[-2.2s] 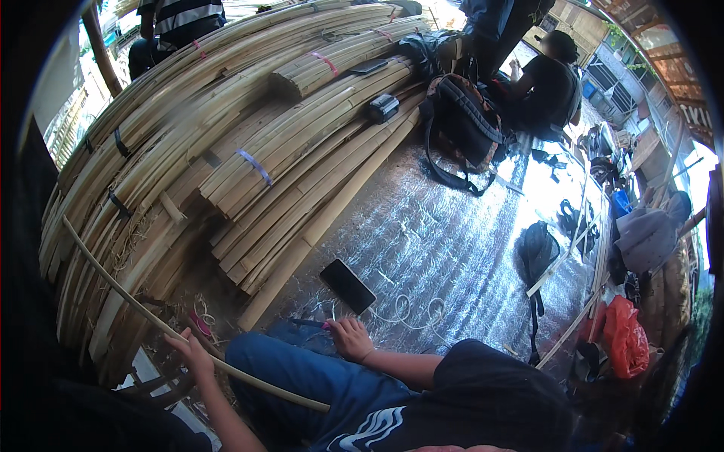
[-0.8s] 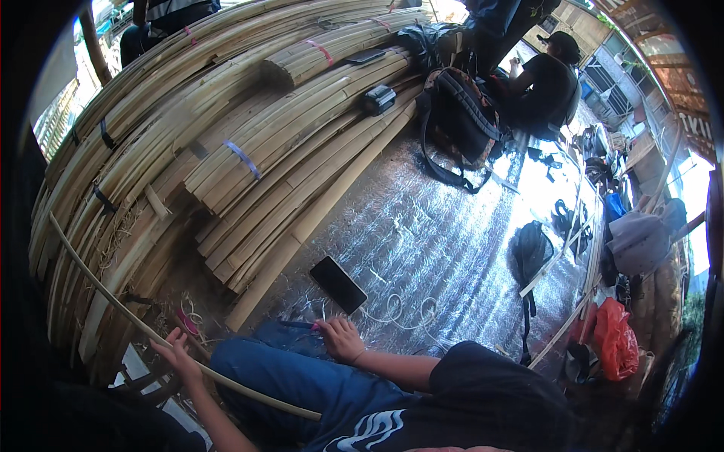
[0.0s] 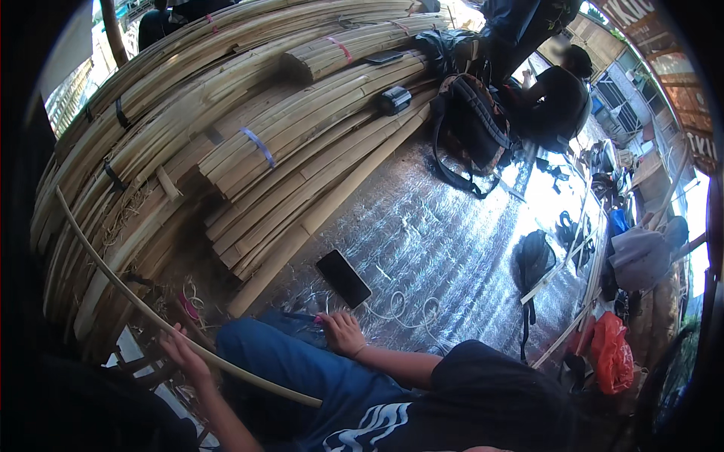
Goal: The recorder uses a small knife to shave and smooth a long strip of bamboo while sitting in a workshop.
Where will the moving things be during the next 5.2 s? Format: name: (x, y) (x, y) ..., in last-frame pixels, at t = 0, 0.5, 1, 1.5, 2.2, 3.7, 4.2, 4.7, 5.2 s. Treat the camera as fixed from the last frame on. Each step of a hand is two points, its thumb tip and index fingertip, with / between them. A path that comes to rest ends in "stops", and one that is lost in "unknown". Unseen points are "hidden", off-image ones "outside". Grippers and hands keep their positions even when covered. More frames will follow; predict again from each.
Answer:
long thin bamboo strip: (153, 316) (150, 334) (168, 336) (188, 316) (216, 317) (221, 304) stops
small knife with pink handle: (312, 319) (313, 315) (314, 310) (320, 302) (246, 335) (228, 277) (229, 285) (224, 277) (216, 281)
left hand: (171, 331)/(162, 327) (222, 375)/(212, 363) (239, 393)/(238, 370) (252, 380)/(243, 360) (271, 370)/(254, 361) (280, 363)/(258, 356) stops
right hand: (327, 329)/(321, 316) (326, 326)/(322, 312) (327, 323)/(322, 309) (330, 313)/(328, 302) (254, 334)/(268, 322) (240, 289)/(256, 272) (237, 287)/(253, 275) (232, 287)/(249, 271) (224, 288)/(244, 273)

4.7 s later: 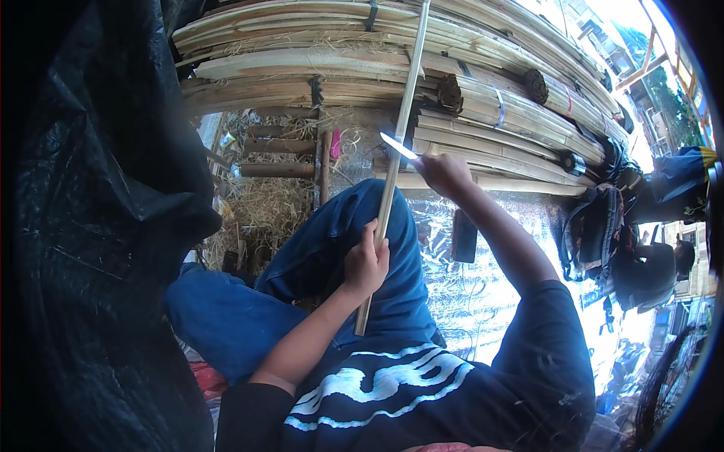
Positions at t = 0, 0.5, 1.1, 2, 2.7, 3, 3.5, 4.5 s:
long thin bamboo strip: (395, 163) (394, 163) (401, 172) (384, 149) (381, 135) (388, 152) (393, 150) (394, 160)
small knife with pink handle: (407, 154) (397, 150) (406, 153) (469, 288) (442, 276) (433, 261) (395, 163) (396, 152)
left hand: (385, 243)/(376, 223) (386, 243)/(377, 224) (388, 242)/(380, 221) (357, 209)/(343, 196) (363, 187)/(353, 166) (351, 200)/(346, 202) (378, 224)/(372, 196) (388, 229)/(382, 199)
right hand: (411, 164)/(425, 168) (403, 159)/(420, 166) (412, 159)/(426, 164) (469, 300)/(466, 299) (442, 287)/(444, 287) (436, 270)/(437, 271) (394, 184)/(403, 181) (405, 164)/(416, 163)

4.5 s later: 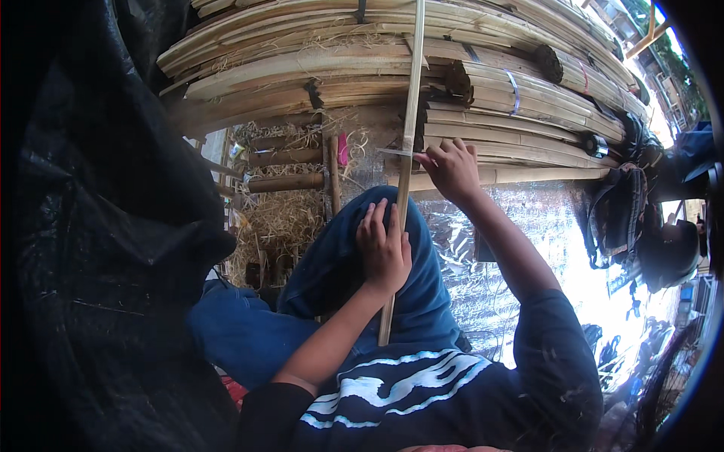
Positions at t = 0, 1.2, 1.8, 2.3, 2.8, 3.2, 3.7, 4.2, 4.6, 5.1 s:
long thin bamboo strip: (406, 164) hidden hidden (415, 157) (423, 146) (410, 162) (385, 163) (321, 205) (326, 195) (329, 199)
small knife with pink handle: (407, 154) (422, 113) (428, 101) (426, 105) (482, 89) (473, 242) (462, 180) (453, 199) (437, 208) (433, 208)
right hand: (418, 166)/(430, 162) (420, 125)/(441, 125) (430, 111)/(447, 112) (433, 107)/(450, 109) (482, 94)/(494, 109) (472, 257)/(468, 255) (455, 211)/(451, 194) (450, 232)/(443, 215) (436, 238)/(430, 222) (434, 238)/(426, 223)

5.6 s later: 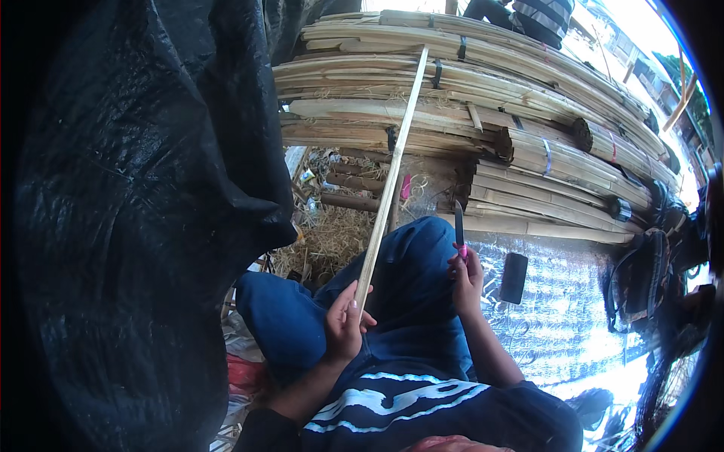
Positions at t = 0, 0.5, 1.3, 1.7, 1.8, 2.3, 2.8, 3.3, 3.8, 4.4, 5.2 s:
long thin bamboo strip: (388, 192) (382, 181) (353, 152) (392, 183) (391, 188) (391, 193) (386, 149) (389, 144) (363, 162) (389, 189) (399, 180)
small knife with pink handle: (459, 234) (446, 243) (440, 240) (383, 297) (377, 305) (410, 305) (361, 314) (347, 276) (339, 280) (426, 286) (416, 205)
left hand: (356, 301)/(361, 281) (327, 300)/(326, 280) (274, 314)/(278, 289) (331, 300)/(339, 281) (339, 304)/(336, 281) (348, 337)/(321, 297) (321, 305)/(312, 282) (335, 298)/(330, 279) (320, 316)/(317, 301) (339, 351)/(328, 347) (361, 338)/(347, 321)
right hand: (459, 257)/(455, 246) (446, 260)/(446, 250) (441, 263)/(443, 255) (377, 296)/(373, 284) (364, 303)/(353, 292) (371, 296)/(366, 291) (353, 298)/(344, 292) (341, 286)/(340, 293) (351, 295)/(342, 306) (382, 299)/(366, 305) (413, 226)/(413, 226)

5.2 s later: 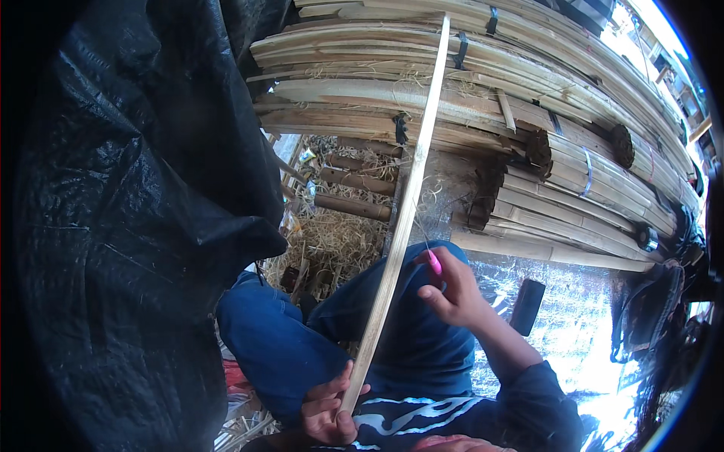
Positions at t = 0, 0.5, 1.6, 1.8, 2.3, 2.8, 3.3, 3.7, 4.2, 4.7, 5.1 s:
small knife with pink handle: (428, 247) (405, 211) (415, 173) (422, 165) (412, 177) (429, 149) (420, 165) (422, 150) (420, 154) (423, 155) (425, 160)
left hand: (348, 414)/(333, 396) (351, 405)/(340, 392) (351, 400)/(342, 387) (351, 400)/(344, 387) (355, 399)/(347, 386) (355, 399)/(347, 386) (352, 396)/(344, 383) (355, 399)/(347, 385) (355, 396)/(347, 386) stops
right hand: (420, 278)/(421, 273) (434, 210)/(456, 222) (431, 187)/(454, 195) (432, 187)/(453, 195) (431, 180)/(456, 195) (438, 166)/(466, 186) (430, 165)/(451, 188) (441, 156)/(441, 162) (436, 166)/(435, 156) (438, 168)/(437, 158) (442, 172)/(441, 161)

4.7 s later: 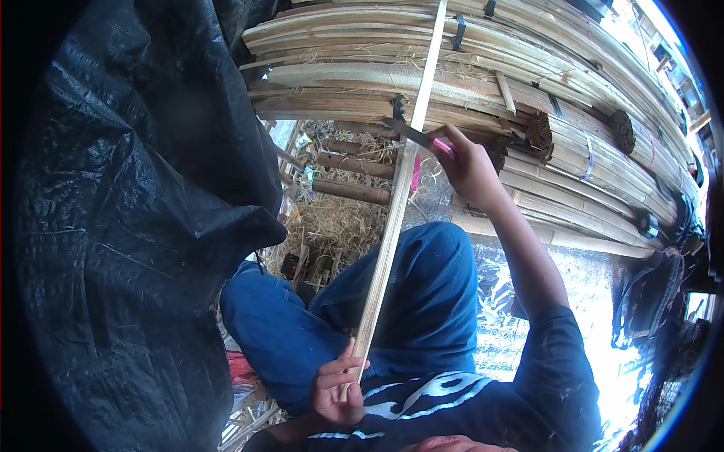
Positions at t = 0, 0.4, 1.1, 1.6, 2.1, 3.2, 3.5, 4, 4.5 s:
small knife with pink handle: (421, 138) (423, 142) (434, 150) (436, 144) (432, 144) (429, 147) (423, 146) (426, 139) (398, 143)
left hand: (355, 383)/(349, 374) (355, 382)/(348, 374) (355, 385)/(348, 373) (356, 386)/(347, 374) (355, 385)/(346, 373) (352, 381)/(345, 371) (353, 379)/(346, 371) (350, 375)/(343, 362) (342, 347)/(333, 329)
right hand: (437, 151)/(435, 140) (441, 154)/(440, 143) (454, 158)/(452, 147) (454, 154)/(453, 144) (452, 156)/(450, 145) (445, 159)/(445, 150) (438, 156)/(439, 148) (438, 155)/(434, 141) (403, 152)/(405, 144)

